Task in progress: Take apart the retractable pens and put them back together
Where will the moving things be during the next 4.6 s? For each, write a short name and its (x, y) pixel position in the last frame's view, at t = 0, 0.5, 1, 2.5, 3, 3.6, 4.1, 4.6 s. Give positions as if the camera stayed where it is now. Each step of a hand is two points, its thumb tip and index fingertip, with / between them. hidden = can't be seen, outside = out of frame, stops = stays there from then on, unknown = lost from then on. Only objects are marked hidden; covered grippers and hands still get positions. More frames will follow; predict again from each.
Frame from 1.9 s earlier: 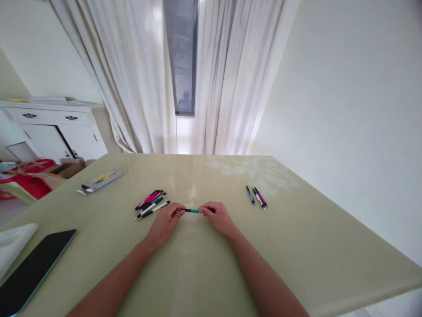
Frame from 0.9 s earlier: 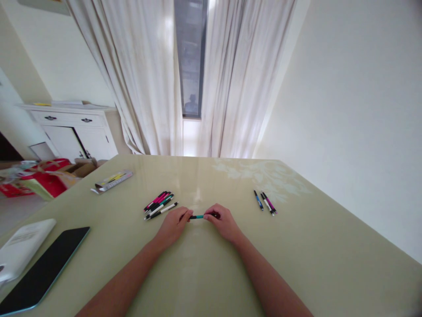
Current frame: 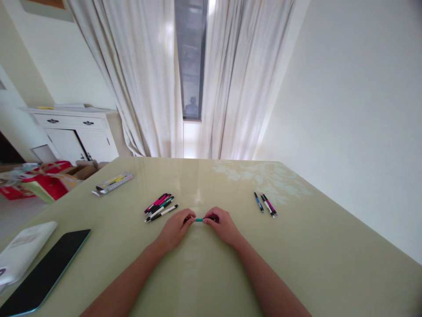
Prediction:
teal pen barrel: (202, 220) (202, 221) (205, 246) (210, 260) (204, 230) (214, 215) (219, 212) (224, 210)
black grip section of teal pen: (189, 219) (188, 220) (190, 244) (187, 263) (192, 231) (190, 223) (189, 219) (188, 218)
left hand: (194, 218)/(195, 220) (195, 218)/(193, 224) (198, 241)/(193, 246) (193, 265)/(195, 264) (194, 228)/(197, 232) (196, 219)/(196, 223) (195, 217)/(195, 221) (195, 216)/(195, 218)
right hand: (204, 219)/(205, 220) (203, 222)/(201, 222) (208, 245)/(206, 245) (213, 258)/(208, 258) (211, 228)/(205, 226) (218, 219)/(213, 215) (221, 215)/(217, 211) (225, 212)/(222, 208)

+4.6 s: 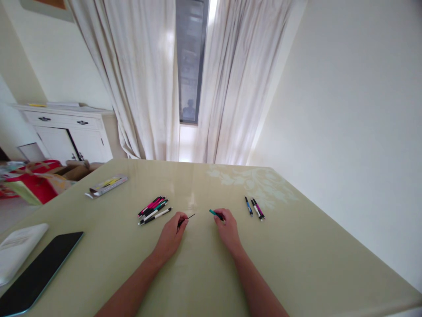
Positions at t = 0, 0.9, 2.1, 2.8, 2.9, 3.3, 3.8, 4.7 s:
black grip section of teal pen: (181, 222) (183, 228) (185, 227) (183, 225) (183, 224) (184, 220) (191, 229) (191, 229)
ink refill of teal pen: (189, 217) (197, 225) (210, 214) (193, 238) (194, 237) (194, 240) stops
left hand: (188, 220)/(188, 221) (195, 224)/(187, 235) (190, 226)/(193, 227) (188, 224)/(190, 224) (188, 224)/(190, 225) (190, 225)/(198, 222) (190, 223)/(195, 221) (189, 224)/(193, 223)
right hand: (217, 216)/(214, 212) (209, 218)/(209, 215) (215, 216)/(213, 217) (199, 238)/(196, 239) (198, 239)/(196, 238) (200, 238)/(196, 240) (210, 218)/(209, 220) (196, 243)/(196, 242)

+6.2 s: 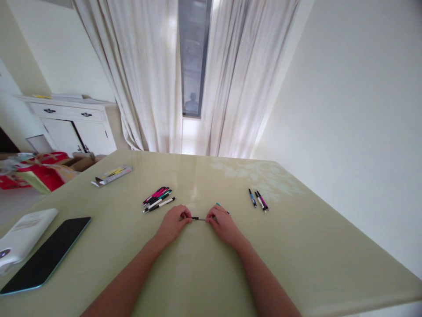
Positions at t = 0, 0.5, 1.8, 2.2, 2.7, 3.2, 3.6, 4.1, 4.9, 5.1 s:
teal pen barrel: (223, 209) (223, 209) (223, 209) (223, 209) (223, 209) (220, 207) (214, 209) (213, 210) (205, 219) (206, 218)
black grip section of teal pen: (193, 218) (195, 217) (192, 219) (186, 211) (191, 218) (189, 216) (188, 214) (187, 214) (192, 218) (193, 218)
ink refill of teal pen: (203, 220) (203, 218) (200, 215) (202, 211) (201, 218) (199, 215) (197, 212) (195, 211) hidden hidden
left hand: (191, 219)/(190, 219) (193, 217)/(193, 218) (199, 219)/(198, 203) (193, 210)/(197, 210) (197, 217)/(201, 219) (196, 215)/(199, 217) (193, 212)/(196, 214) (193, 212)/(195, 214) (199, 218)/(201, 218) (201, 219)/(201, 216)
right hand: (208, 218)/(208, 221) (209, 216)/(208, 219) (205, 215)/(204, 218) (209, 212)/(208, 215) (204, 216)/(204, 219) (214, 208)/(213, 204) (213, 211)/(212, 209) (211, 211)/(210, 210) (204, 215)/(202, 222) (205, 213)/(203, 215)

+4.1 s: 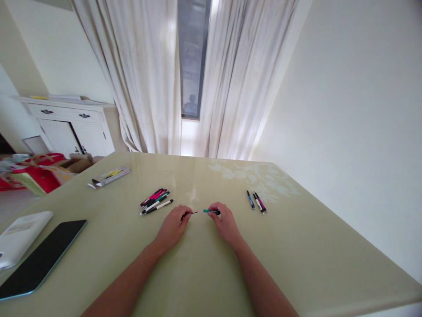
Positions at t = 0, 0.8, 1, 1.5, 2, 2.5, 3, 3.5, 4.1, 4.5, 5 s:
teal pen barrel: (211, 211) (202, 221) (203, 220) (203, 215) (205, 213) (204, 214) (205, 214) (206, 213) (209, 213) (248, 194) (256, 198)
black grip section of teal pen: (185, 216) (190, 220) (191, 220) (192, 212) (194, 212) (193, 213) (194, 213) (195, 213) (199, 216) (242, 188) (251, 193)
white pen barrel: (164, 204) (164, 204) (164, 204) (164, 204) (164, 204) (164, 204) (164, 204) (164, 204) (164, 204) (167, 203) (181, 205)
black grip section of white pen: (150, 210) (150, 210) (150, 210) (150, 210) (150, 210) (150, 210) (150, 210) (150, 210) (150, 210) (159, 210) (170, 209)
left hand: (191, 214)/(193, 216) (197, 220)/(198, 220) (198, 221)/(199, 218) (189, 208)/(193, 208) (191, 212)/(191, 213) (189, 209)/(190, 217) (190, 213)/(190, 217) (190, 210)/(191, 218) (195, 218)/(196, 218) (172, 204)/(173, 199) (178, 206)/(181, 206)
right hand: (209, 212)/(208, 212) (202, 217)/(199, 224) (203, 215)/(201, 217) (204, 214)/(204, 221) (206, 212)/(206, 219) (206, 212)/(206, 219) (207, 212)/(206, 220) (207, 211)/(207, 218) (208, 208)/(208, 210) (249, 193)/(247, 192) (244, 195)/(244, 193)

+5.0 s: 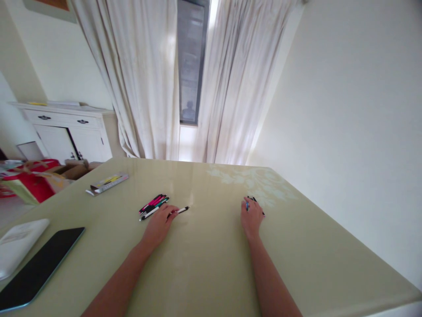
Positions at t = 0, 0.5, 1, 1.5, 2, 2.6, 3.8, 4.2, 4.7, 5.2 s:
white pen barrel: (181, 210) (203, 218) (203, 218) (201, 221) (201, 222) (201, 222) (211, 217) stops
black grip section of white pen: (169, 215) (191, 220) (190, 217) (189, 221) (191, 223) (191, 223) (182, 221) (181, 219) (184, 229) (184, 226)
left hand: (177, 211)/(180, 212) (189, 219)/(191, 220) (191, 219)/(190, 221) (192, 220)/(191, 224) (191, 221)/(190, 226) (190, 220)/(190, 229) (190, 220)/(189, 224) (187, 218)/(187, 220) (195, 227)/(197, 228) (190, 223)/(198, 222)
right hand: (243, 200)/(242, 198) (205, 219)/(203, 223) (203, 219)/(201, 220) (202, 221)/(199, 222) (202, 222)/(199, 223) (201, 222)/(199, 223) (206, 220)/(204, 214) (209, 218)/(207, 220) (198, 224)/(198, 227) (198, 223)/(199, 226)

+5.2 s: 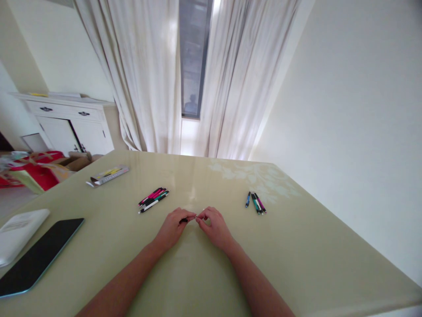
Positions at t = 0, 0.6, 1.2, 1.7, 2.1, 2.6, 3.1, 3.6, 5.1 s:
black grip section of white pen: (183, 220) (186, 221) (185, 213) (188, 212) (182, 212) (185, 220) (185, 219) (185, 219) (182, 212)
left hand: (189, 217)/(197, 217) (186, 216)/(196, 211) (183, 216)/(189, 208) (187, 214)/(191, 213) (181, 213)/(183, 209) (195, 219)/(198, 220) (186, 209)/(189, 209) (187, 209)/(190, 208) (188, 211)/(192, 211)
right hand: (198, 218)/(199, 220) (207, 211)/(206, 214) (211, 208)/(210, 209) (206, 214)/(205, 214) (205, 214)/(204, 216) (197, 217)/(196, 218) (204, 216)/(204, 217) (204, 212)/(203, 214) (206, 211)/(205, 213)

